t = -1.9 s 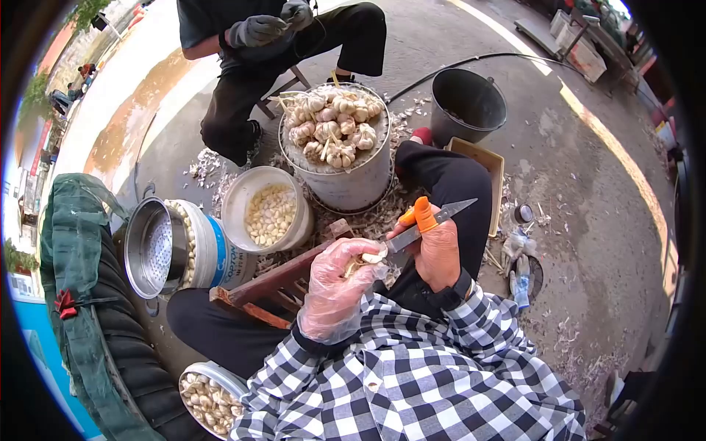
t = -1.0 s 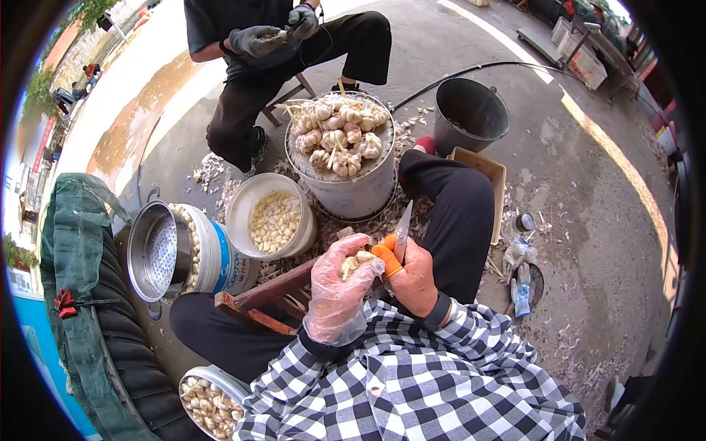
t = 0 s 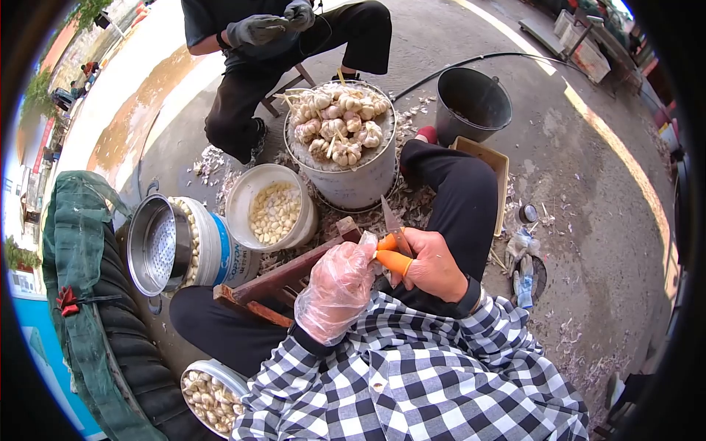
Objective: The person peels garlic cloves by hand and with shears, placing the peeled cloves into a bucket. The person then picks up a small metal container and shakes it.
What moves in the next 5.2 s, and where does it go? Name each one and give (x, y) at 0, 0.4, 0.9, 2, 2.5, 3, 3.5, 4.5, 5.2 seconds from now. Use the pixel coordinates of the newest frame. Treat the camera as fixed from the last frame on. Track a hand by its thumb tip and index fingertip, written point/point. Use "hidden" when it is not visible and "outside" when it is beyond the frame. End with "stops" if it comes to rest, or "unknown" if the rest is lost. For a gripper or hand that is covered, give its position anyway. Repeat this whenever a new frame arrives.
small metal shears: (395, 230) (396, 228) (399, 234) (419, 228) (383, 241) (359, 255) (323, 279) (367, 252) (389, 214)
garlic bulb: (367, 256) (367, 259) (366, 269) (362, 294) (338, 286) (326, 306) (316, 300) (186, 272) (348, 227)
peeled garlic clove: hidden hidden hidden (408, 236) (381, 259) (364, 266) (280, 266) (157, 256) (157, 256)
left hand: (367, 266)/(375, 240) (379, 260)/(378, 244) (382, 261)/(385, 250) (370, 281)/(372, 279) (360, 284)/(359, 257) (333, 291)/(344, 277) (322, 297)/(319, 284) (150, 246)/(184, 235) (361, 245)/(352, 209)
right hand: (381, 257)/(381, 253) (387, 256)/(383, 250) (382, 259)/(381, 242) (415, 218)/(395, 232) (356, 259)/(352, 248) (335, 276)/(323, 254) (313, 286)/(318, 273) (353, 265)/(353, 268) (366, 229)/(365, 220)

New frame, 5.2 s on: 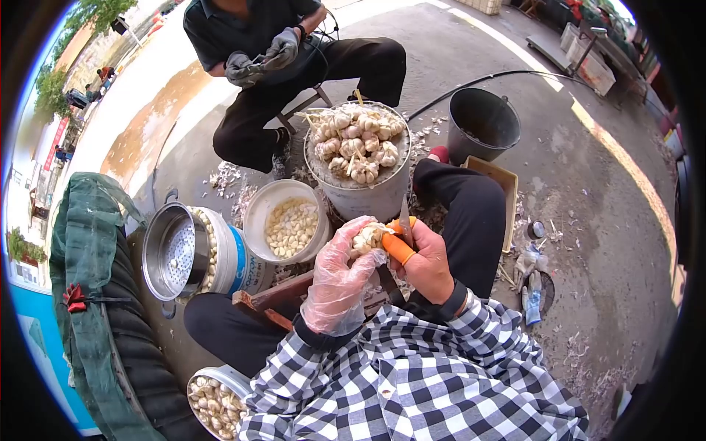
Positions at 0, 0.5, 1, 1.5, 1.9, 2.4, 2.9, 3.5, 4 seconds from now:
small metal shears: (406, 227) (403, 232) (384, 241) (386, 240) (383, 241) (388, 241) (389, 240) (393, 241) (396, 242)
garlic bulb: (368, 239) (370, 252) (370, 265) (370, 270) (367, 273) (367, 274) (368, 275) (390, 278) (362, 270)
left hand: (380, 256)/(372, 223) (387, 267)/(380, 238) (386, 269)/(377, 248) (390, 280)/(379, 260) (385, 283)/(375, 264) (387, 284)/(377, 260) (385, 283)/(376, 261) (399, 292)/(390, 267) (380, 281)/(370, 262)
right hand: (385, 241)/(384, 233) (389, 239)/(387, 240) (375, 256)/(376, 237) (384, 253)/(376, 248) (381, 255)/(374, 251) (382, 257)/(369, 250) (384, 256)/(370, 251) (379, 279)/(368, 270) (377, 264)/(372, 249)

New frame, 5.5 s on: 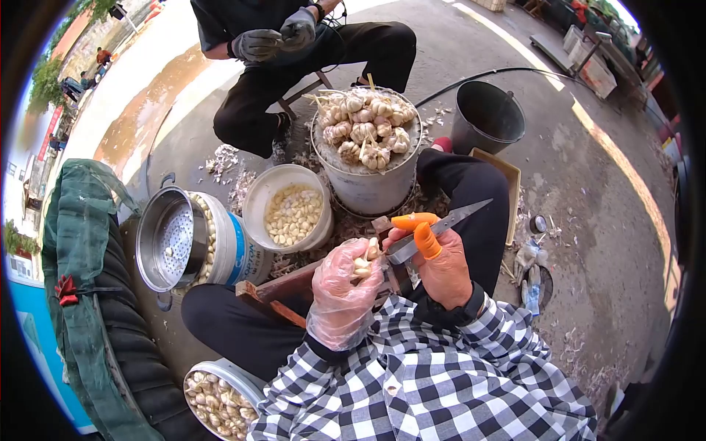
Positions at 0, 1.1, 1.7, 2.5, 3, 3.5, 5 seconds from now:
small metal shears: (435, 229) (441, 220) (434, 225) (427, 216) (426, 224) (422, 229) (422, 241)
garlic bulb: (364, 262) (377, 267) (376, 272) (383, 246) (384, 250) (374, 257) (380, 263)
left hand: (377, 263)/(367, 244) (385, 278)/(380, 248) (387, 278)/(388, 250) (401, 252)/(397, 228) (399, 257)/(396, 238) (389, 262)/(392, 245) (397, 270)/(399, 237)
right hand: (425, 232)/(399, 222) (427, 218)/(409, 215) (406, 240)/(392, 229) (405, 227)/(402, 225) (412, 226)/(402, 232) (403, 249)/(400, 244) (402, 248)/(395, 243)

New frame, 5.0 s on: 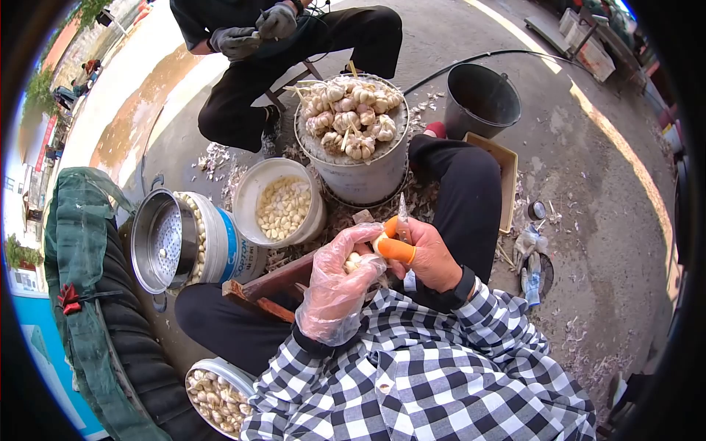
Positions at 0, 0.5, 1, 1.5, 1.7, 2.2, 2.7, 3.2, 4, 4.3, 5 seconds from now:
small metal shears: (405, 235) (412, 235) (408, 242) (406, 243) (404, 241) (404, 235) (405, 239) (426, 221) (417, 236) (420, 233) (425, 232)
garlic bulb: (361, 260) (365, 266) (361, 276) (359, 278) (349, 272) (351, 276) (360, 283) (359, 275) (354, 274) (355, 278) (367, 283)
peeled garlic clove: (379, 243) (382, 235) (379, 248) (384, 245) (383, 246) (374, 246) (367, 248) (371, 254) (360, 256) (365, 258) (369, 261)
left hand: (378, 266)/(379, 232) (381, 258)/(379, 244) (376, 265)/(379, 268) (372, 267)/(378, 258) (366, 264)/(367, 224) (377, 274)/(375, 239) (369, 265)/(371, 232) (383, 271)/(379, 248) (368, 269)/(365, 243) (376, 274)/(374, 246) (368, 275)/(375, 241)
right hand: (383, 243)/(377, 238) (396, 222)/(386, 221) (390, 231)/(379, 228) (383, 253)/(375, 244) (385, 254)/(375, 251) (379, 246)/(373, 244) (379, 247)/(377, 236) (427, 204)/(401, 199) (391, 236)/(380, 235) (399, 232)/(387, 234) (391, 245)/(383, 238)

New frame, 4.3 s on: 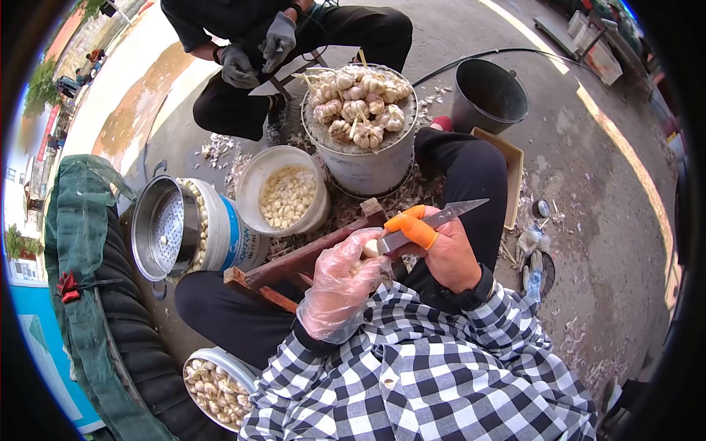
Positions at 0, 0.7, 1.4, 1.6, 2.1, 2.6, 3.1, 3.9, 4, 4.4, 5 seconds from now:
small metal shears: (429, 224) (434, 223) (442, 232) (436, 234) (439, 217) (432, 215) (405, 211) (375, 221) (373, 218) (329, 206) (399, 160)
garlic bulb: (362, 268) (373, 274) (372, 280) (372, 282) (371, 287) (370, 286) (372, 283) (175, 235) (173, 239) (289, 225) (359, 178)
peeled garlic clove: (372, 248) (375, 249) (374, 250) (376, 256) (373, 247) (377, 239) (388, 226) (234, 218) (216, 217) (153, 212) (153, 212)
left hand: (383, 265)/(382, 235) (374, 266)/(384, 231) (367, 266)/(378, 235) (366, 271)/(381, 240) (376, 257)/(383, 232) (371, 245)/(383, 245) (370, 248)/(371, 257) (152, 227)/(173, 221) (145, 228)/(166, 222) (242, 189)/(278, 166) (363, 198)/(361, 158)
right hand: (408, 222)/(395, 224) (399, 235)/(391, 228) (403, 245)/(398, 230) (398, 255)/(393, 241) (403, 229)/(396, 230) (403, 225)/(387, 221) (393, 227)/(382, 219) (360, 243)/(356, 224) (359, 241)/(355, 224) (310, 233)/(313, 208) (377, 176)/(380, 165)

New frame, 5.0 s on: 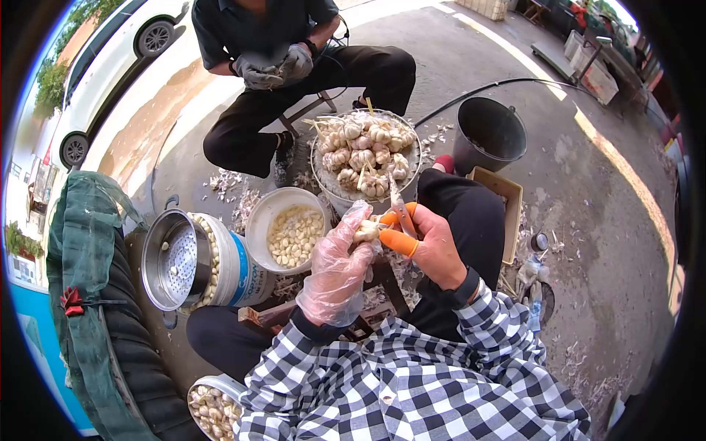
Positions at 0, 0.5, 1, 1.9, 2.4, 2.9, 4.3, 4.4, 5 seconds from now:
small metal shears: (403, 216) (393, 228) (381, 221) (387, 214) (390, 213) (437, 198) hidden hidden (430, 222)
garlic bulb: (367, 232) (374, 237) (367, 247) (371, 236) (373, 237) (380, 248) hidden hidden (367, 251)
left hand: (370, 248)/(369, 212) (383, 249)/(382, 221) (373, 258)/(372, 242) (374, 245)/(373, 234) (390, 249)/(379, 222) (392, 252)/(386, 233) (406, 378)/(422, 333) (397, 385)/(410, 337) (373, 259)/(376, 234)
right hand: (383, 232)/(386, 220) (383, 229)/(376, 225) (372, 229)/(370, 229) (383, 214)/(374, 222) (387, 215)/(376, 220) (435, 193)/(426, 181) (514, 409)/(472, 420) (446, 350)/(421, 342) (417, 237)/(406, 216)

